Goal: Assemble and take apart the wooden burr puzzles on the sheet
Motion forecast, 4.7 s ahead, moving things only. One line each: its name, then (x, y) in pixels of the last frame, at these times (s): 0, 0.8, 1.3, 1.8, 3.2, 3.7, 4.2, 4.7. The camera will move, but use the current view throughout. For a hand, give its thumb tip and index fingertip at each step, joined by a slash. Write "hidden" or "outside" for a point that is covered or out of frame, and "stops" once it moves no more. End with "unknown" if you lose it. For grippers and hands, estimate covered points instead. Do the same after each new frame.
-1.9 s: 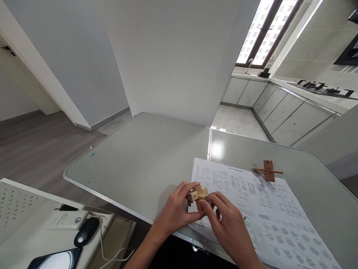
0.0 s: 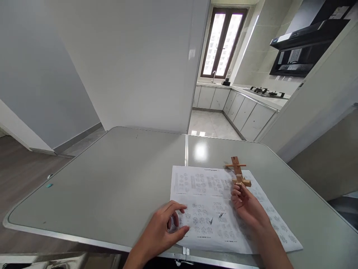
light wooden block burr puzzle: (241, 182) (250, 183) stops
left hand: (186, 228)/(188, 212) (182, 215)/(184, 210) (184, 214)/(184, 209) (184, 211)/(184, 207) (180, 193)/(177, 195) (179, 193)/(177, 195) (178, 195)/(177, 197) (178, 197)/(178, 198)
right hand: (237, 183)/(239, 185) (216, 217)/(213, 220) (216, 218)/(213, 223) (217, 218)/(213, 225) (224, 214)/(221, 230) (222, 215)/(219, 231) stops

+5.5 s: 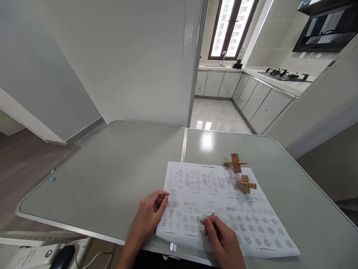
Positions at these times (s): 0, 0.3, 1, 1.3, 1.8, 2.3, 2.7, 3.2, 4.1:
reddish flat-slat wooden burr puzzle: (235, 163) (235, 163) (235, 163) (238, 160) (238, 160) (214, 161) (198, 174) stops
left hand: (168, 198)/(169, 197) (169, 199)/(170, 198) (169, 199)/(170, 197) (169, 199)/(169, 198) (169, 199)/(169, 198) (169, 190)/(170, 191) (198, 191)/(195, 159) (196, 193)/(198, 165) (198, 190)/(195, 163)
right hand: (207, 220)/(204, 232) (208, 220)/(204, 232) (227, 162)/(225, 163) (236, 158)/(230, 159) (234, 156)/(233, 160) (208, 165)/(204, 172) (198, 179)/(196, 186) (197, 182)/(194, 188) (203, 171)/(206, 183)

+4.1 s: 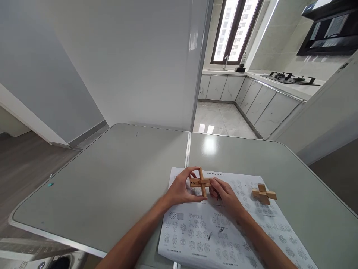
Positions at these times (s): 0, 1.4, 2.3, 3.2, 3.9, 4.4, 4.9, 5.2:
reddish flat-slat wooden burr puzzle: (201, 182) (202, 184) (203, 184) (209, 174) (213, 171) (210, 172) (205, 179) (204, 180)
reddish notched wooden slat: hidden hidden hidden hidden (186, 169) (188, 175) (188, 177) hidden
left hand: (206, 201)/(202, 169) (207, 205)/(202, 171) (208, 204)/(209, 180) (208, 195)/(210, 190) (190, 170)/(190, 171) (190, 173)/(189, 175) (188, 170)/(189, 171) (198, 176)/(200, 177)
right hand: (211, 179)/(214, 193) (209, 181)/(211, 194) (209, 180)/(211, 194) (218, 174)/(217, 188) (222, 172)/(219, 184) (219, 174)/(218, 186) (213, 178)/(214, 191) (213, 179)/(212, 191)

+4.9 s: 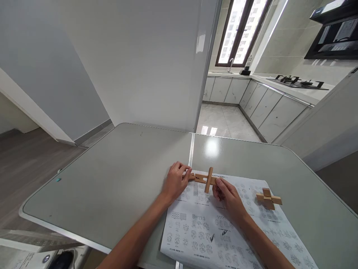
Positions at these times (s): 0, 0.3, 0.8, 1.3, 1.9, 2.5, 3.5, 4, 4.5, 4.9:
reddish flat-slat wooden burr puzzle: (208, 180) (208, 181) (209, 183) (210, 185) (217, 186) (221, 189) (219, 190) (222, 189) (217, 189) (207, 192)
reddish notched wooden slat: hidden hidden hidden hidden (209, 183) (211, 185) (209, 184) (199, 173) (197, 183) (196, 186)
left hand: (191, 170)/(193, 172) (202, 176)/(204, 178) (202, 178)/(204, 179) (202, 178)/(205, 180) (202, 178)/(204, 181) (203, 179)/(205, 181) (201, 177)/(201, 180) (193, 170)/(192, 172) (193, 179)/(189, 182) (190, 187)/(188, 183)
right hand: (217, 179)/(217, 192) (216, 180)/(215, 192) (219, 179)/(205, 175) (222, 181)/(207, 177) (221, 181)/(213, 178) (222, 182)/(217, 181) (221, 183)/(216, 182) (222, 181)/(218, 181) (216, 180)/(213, 180) (207, 183)/(206, 187)

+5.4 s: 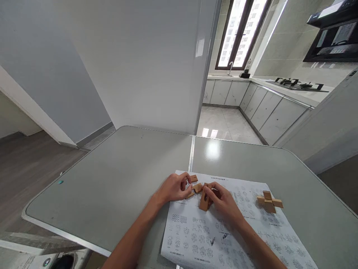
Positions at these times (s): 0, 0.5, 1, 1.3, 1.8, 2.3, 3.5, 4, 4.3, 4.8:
light wooden block burr puzzle: (269, 202) (269, 202) (269, 202) (269, 202) (269, 202) (269, 202) (237, 193) (208, 192) stops
reddish flat-slat wooden burr puzzle: (205, 198) (200, 197) (197, 199) (194, 197) (192, 192) (192, 190) (191, 190) (181, 188) stops
reddish notched wooden slat: (192, 179) (193, 178) (192, 179) (193, 180) (192, 178) (190, 176) (188, 177) (185, 175) stops
reddish notched wooden slat: (196, 189) (196, 188) (194, 189) (194, 189) (192, 184) (190, 182) (188, 183) (182, 180) stops
left hand: (191, 188)/(191, 187) (195, 187)/(195, 179) (193, 190)/(196, 177) (199, 202)/(201, 180) (198, 198)/(199, 178) (196, 190)/(194, 170) (191, 175)/(192, 172) (216, 208)/(211, 182) (215, 206)/(210, 181) (215, 209)/(211, 182)
right hand: (205, 187)/(205, 193) (206, 187)/(209, 195) (202, 192)/(203, 191) (200, 194)/(203, 192) (200, 193)/(200, 188) (202, 193)/(201, 188) (245, 196)/(242, 195) (217, 192)/(214, 191) (217, 192)/(212, 191) (212, 201)/(210, 204)

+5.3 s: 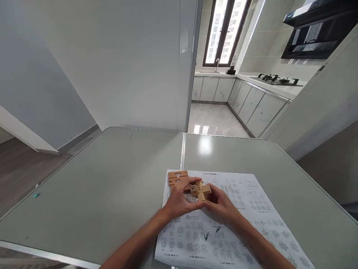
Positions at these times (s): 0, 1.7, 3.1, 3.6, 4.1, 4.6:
light wooden block burr puzzle: (200, 191) (194, 178) (197, 181) (200, 186) (198, 188) (198, 190)
light notched wooden block: hidden (206, 192) (203, 197) stops
left hand: (208, 205)/(202, 181) (193, 177)/(191, 181) (197, 181)/(194, 182) (200, 186)/(197, 190) (200, 184)/(197, 187) (201, 186)/(195, 190)
right hand: (201, 200)/(202, 197) (202, 193)/(202, 184) (205, 188)/(204, 182) (208, 189)/(206, 188) (202, 199)/(206, 202) (202, 200)/(201, 201)

